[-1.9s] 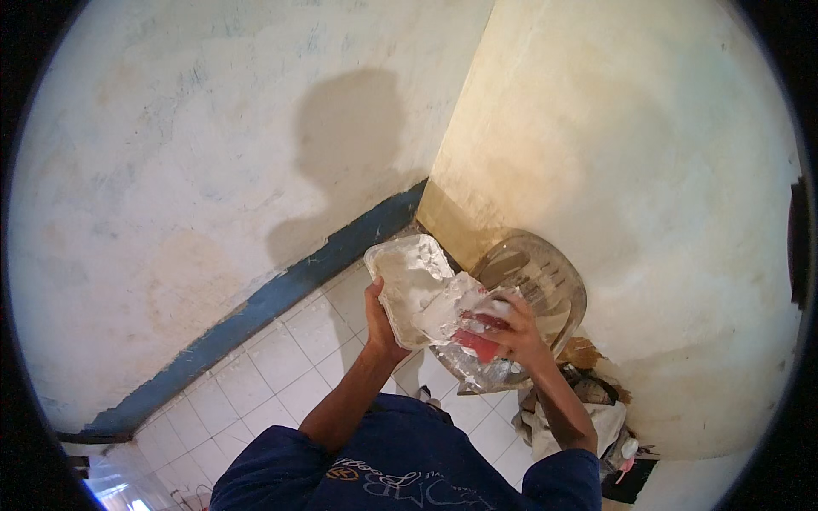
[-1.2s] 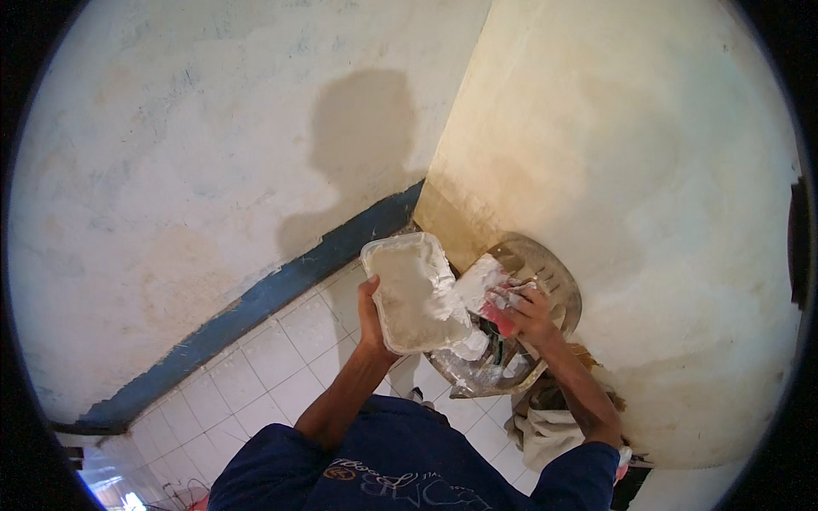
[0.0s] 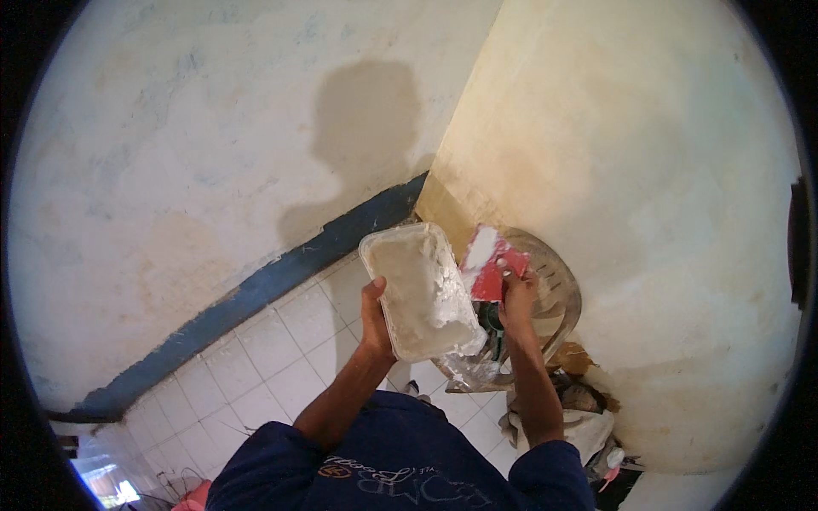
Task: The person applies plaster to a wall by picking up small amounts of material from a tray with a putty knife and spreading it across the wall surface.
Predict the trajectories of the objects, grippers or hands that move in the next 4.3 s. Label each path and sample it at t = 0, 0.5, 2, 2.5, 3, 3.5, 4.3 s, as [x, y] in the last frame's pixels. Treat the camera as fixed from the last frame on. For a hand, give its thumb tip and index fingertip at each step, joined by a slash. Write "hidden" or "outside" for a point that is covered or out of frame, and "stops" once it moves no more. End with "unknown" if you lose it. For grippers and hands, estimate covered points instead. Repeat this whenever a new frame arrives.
red putty knife: [491, 263] [510, 307] [480, 266] [447, 268] [441, 278] [452, 282] [430, 286]
left hand: [377, 277]/[414, 265] [378, 277]/[404, 268] [396, 286]/[424, 279] [400, 291]/[424, 282] [398, 288]/[424, 277] [385, 295]/[418, 281] [380, 290]/[416, 277]
right hand: [503, 263]/[506, 258] [518, 309]/[529, 302] [483, 270]/[490, 258] [448, 276]/[452, 265] [443, 287]/[443, 273] [454, 280]/[453, 271] [437, 287]/[435, 277]

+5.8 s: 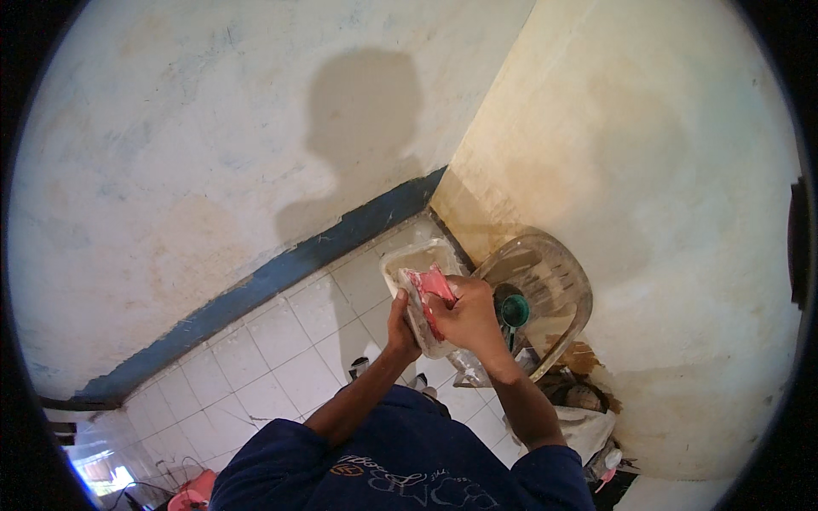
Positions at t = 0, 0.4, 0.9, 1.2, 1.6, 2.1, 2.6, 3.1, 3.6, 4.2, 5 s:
white plastic plaster tray: [421, 294] [427, 297] [427, 299] [419, 302] [418, 307] [414, 316] [404, 287] [405, 290] [410, 300] stops
red putty knife: [431, 294] [447, 291] [476, 286] [477, 284] [483, 282] [498, 275] [463, 319] [470, 301] [522, 273] [469, 285] [428, 315]
left hand: [395, 288]/[425, 280] [398, 288]/[429, 274] [389, 291]/[420, 279] [389, 300]/[417, 282] [387, 305]/[416, 285] [376, 308]/[410, 294] [363, 273]/[413, 256] [365, 277]/[413, 261] [364, 290]/[413, 273] [375, 291]/[413, 278] [371, 292]/[417, 280]
right hand: [429, 296]/[434, 295] [452, 289]/[452, 283] [481, 282]/[480, 275] [484, 278]/[483, 272] [487, 277]/[487, 275] [510, 271]/[512, 265] [475, 347]/[468, 331] [488, 325]/[480, 312] [525, 293]/[525, 284] [476, 294]/[482, 283] [430, 319]/[430, 304]

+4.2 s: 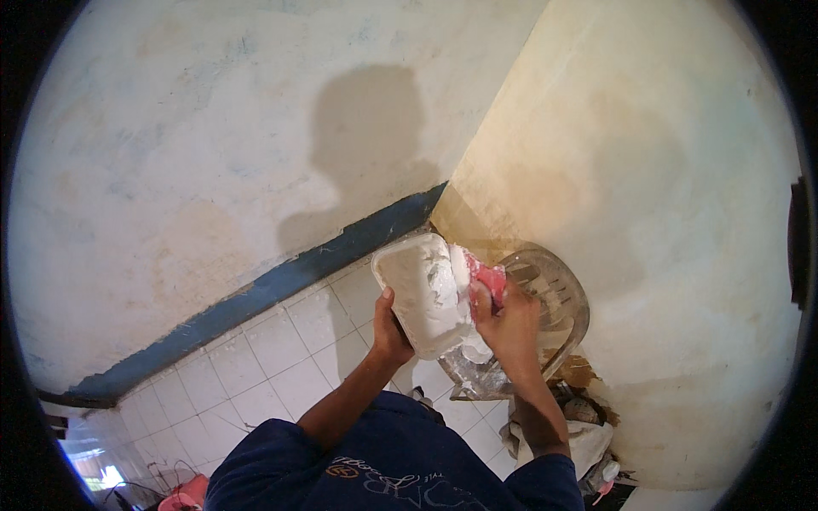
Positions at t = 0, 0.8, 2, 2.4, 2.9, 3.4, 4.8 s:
white plastic plaster tray: [421, 294] [422, 297] [409, 299] [417, 300] [414, 303] [403, 307] [273, 387]
red putty knife: [477, 280] [438, 306] [459, 279] [458, 278] [444, 290] [408, 293] [261, 378]
left hand: [385, 286]/[419, 277] [380, 289]/[422, 280] [385, 301]/[413, 285] [390, 299]/[419, 284] [386, 300]/[417, 288] [384, 304]/[415, 294] [243, 397]/[274, 360]
right hand: [483, 288]/[488, 278] [441, 310]/[441, 296] [462, 281]/[467, 274] [458, 287]/[466, 281] [446, 294]/[451, 289] [413, 302]/[418, 296] [265, 382]/[278, 382]

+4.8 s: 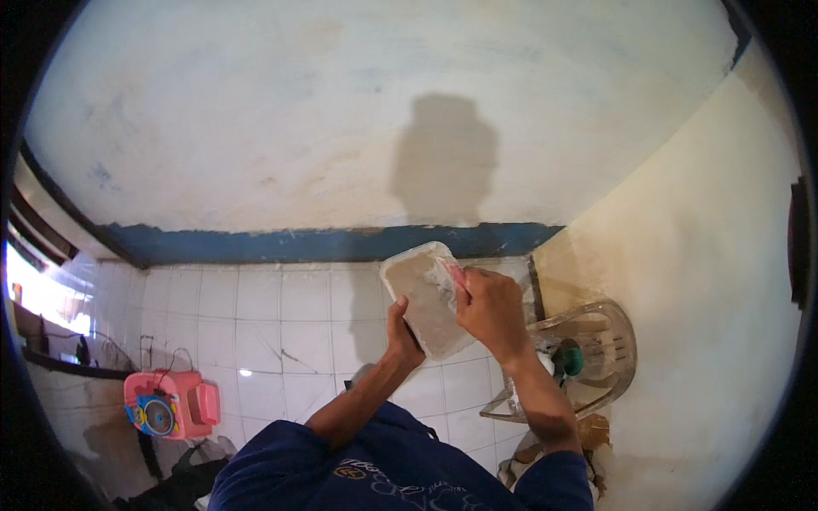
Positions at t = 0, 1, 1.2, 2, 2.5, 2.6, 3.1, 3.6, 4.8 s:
white plastic plaster tray: [428, 300] [165, 269] [141, 262] [95, 220] [88, 208] stops
red putty knife: [455, 277] [169, 236] [144, 227] [86, 185] [82, 186] [85, 188] [91, 202] [93, 201] [83, 165]
left hand: [403, 295]/[433, 281] [141, 271]/[168, 252] [120, 270]/[143, 249] [79, 227]/[99, 214] [76, 210]/[95, 199] [76, 208]/[95, 199] [80, 197]/[96, 192] [82, 200]/[100, 196] [79, 198]/[93, 193]
right hand: [459, 282]/[469, 286] [166, 234]/[172, 234] [141, 225]/[150, 225] [85, 188]/[90, 186] [81, 187]/[83, 185] [84, 188]/[87, 186] [91, 200]/[94, 200] [93, 198]/[95, 199] [81, 166]/[85, 165]

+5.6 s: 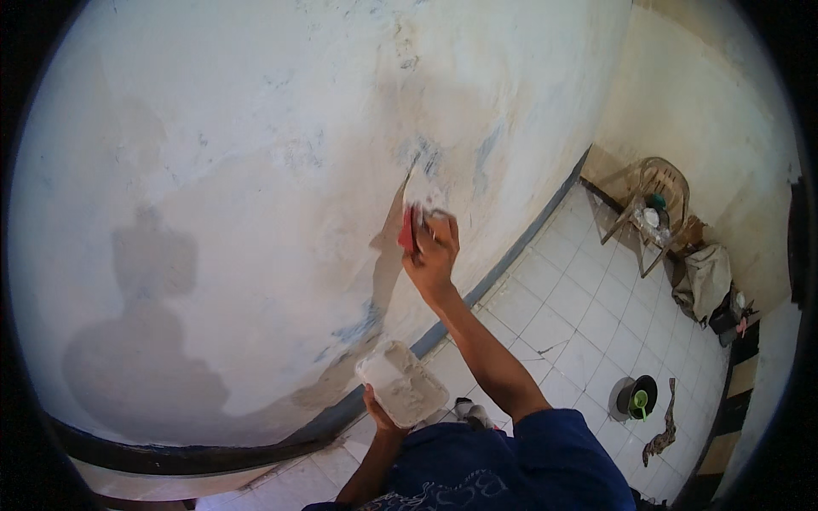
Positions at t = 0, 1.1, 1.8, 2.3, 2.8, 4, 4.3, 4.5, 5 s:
white plastic plaster tray: [401, 383] [396, 383] [396, 381] [397, 385] [385, 387] [376, 393] [378, 391] [374, 392] [367, 392]
red putty knife: [417, 217] [445, 234] [432, 259] [450, 250] [421, 259] [425, 288] [458, 207] [419, 278] [438, 269]
left hand: [365, 385]/[388, 363] [365, 389]/[386, 362] [364, 389]/[384, 361] [363, 396]/[383, 368] [352, 400]/[370, 371] [344, 403]/[363, 375] [342, 402]/[364, 374] [337, 402]/[360, 374] [340, 399]/[355, 372]
right hand: [418, 236]/[413, 212] [440, 243]/[439, 235] [436, 269]/[436, 261] [454, 258]/[456, 252] [423, 271]/[426, 263] [432, 288]/[433, 290] [457, 227]/[459, 213] [426, 288]/[421, 273] [440, 271]/[440, 268]

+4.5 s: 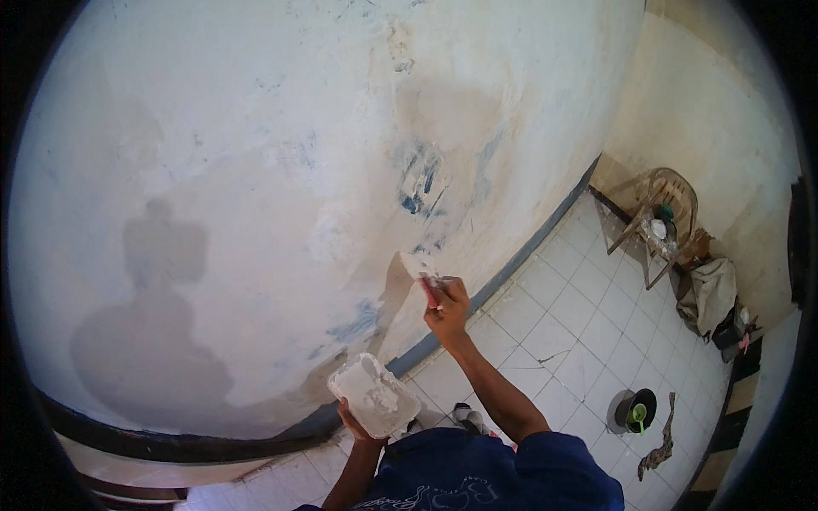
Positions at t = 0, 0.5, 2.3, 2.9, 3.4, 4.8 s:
red putty knife: [426, 282] [446, 275] [435, 231] [437, 246] [410, 288] [454, 259]
right hand: [432, 292]/[428, 277] [447, 277]/[448, 274] [429, 252]/[433, 244] [443, 266]/[442, 255] [413, 302]/[415, 290] [452, 275]/[453, 272]

